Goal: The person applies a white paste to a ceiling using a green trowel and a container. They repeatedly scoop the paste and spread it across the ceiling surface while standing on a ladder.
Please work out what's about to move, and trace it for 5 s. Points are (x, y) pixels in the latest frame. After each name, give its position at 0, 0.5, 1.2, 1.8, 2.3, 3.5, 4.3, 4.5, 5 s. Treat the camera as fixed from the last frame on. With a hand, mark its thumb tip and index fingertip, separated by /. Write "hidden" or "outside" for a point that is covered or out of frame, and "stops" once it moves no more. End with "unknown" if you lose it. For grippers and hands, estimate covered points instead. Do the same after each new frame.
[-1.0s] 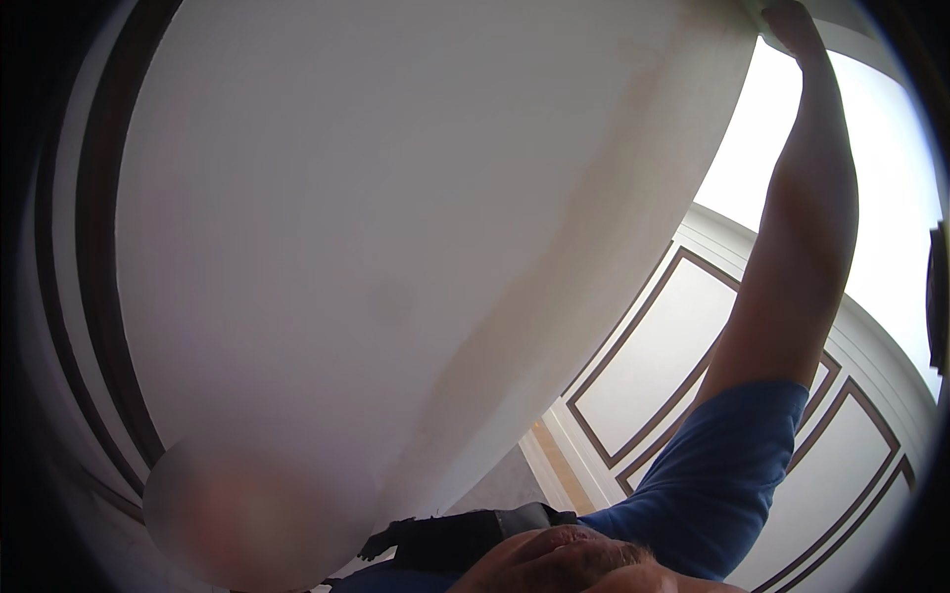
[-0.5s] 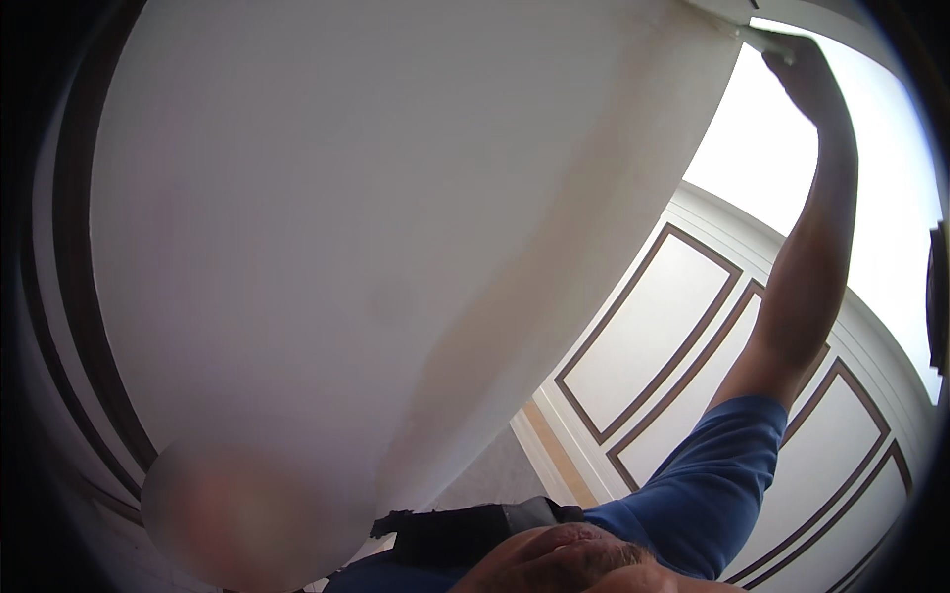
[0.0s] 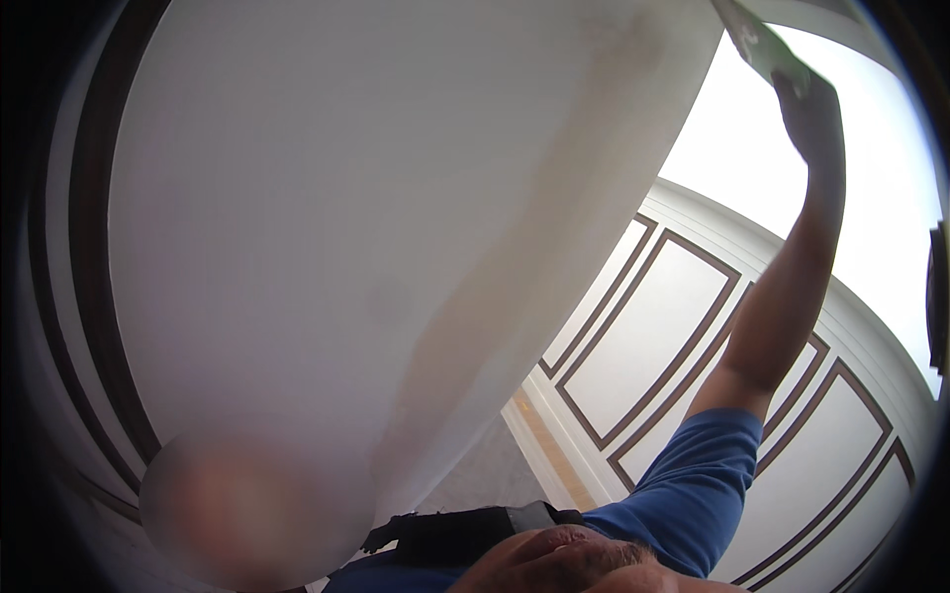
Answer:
green plastic trowel: (762, 47) (745, 3) (759, 22) (623, 155) (674, 293) (741, 23) (591, 358) (671, 262) (779, 107)
pink bowl of white paste: hidden (251, 503) (260, 501) (272, 511) (252, 502) (258, 510) (252, 500) stops
right hand: (780, 70)/(778, 59) outside (760, 4)/(759, 1) (650, 208)/(637, 161) (681, 327)/(686, 288) (753, 18)/(745, 8) (610, 377)/(591, 350) (709, 298)/(686, 253) (779, 117)/(767, 86)

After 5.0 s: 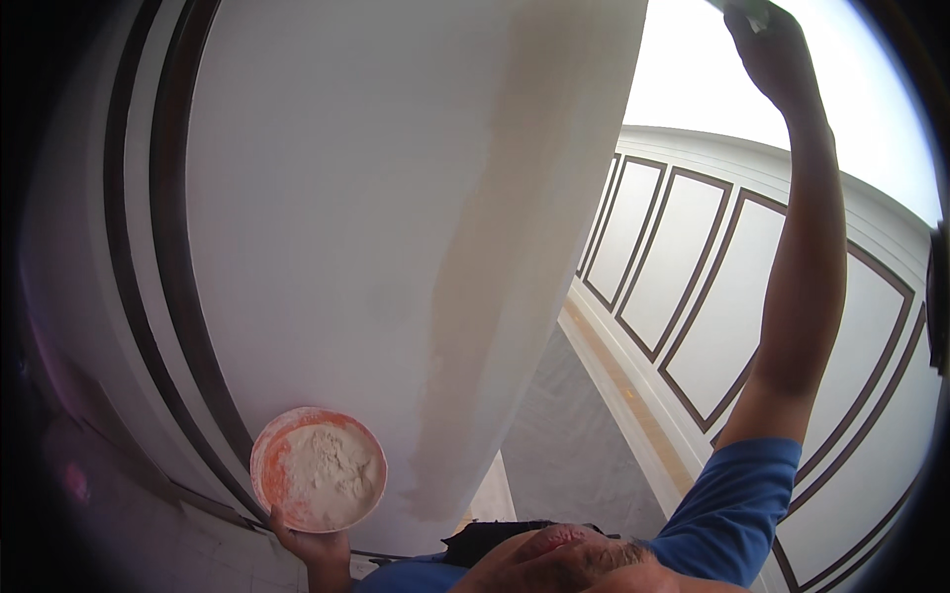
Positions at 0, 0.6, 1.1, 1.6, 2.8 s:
green plastic trowel: (738, 7) (610, 23) outside hidden (570, 304)
right hand: (741, 17)/outside (656, 42)/(623, 2) (783, 41)/outside outside (589, 346)/(563, 292)

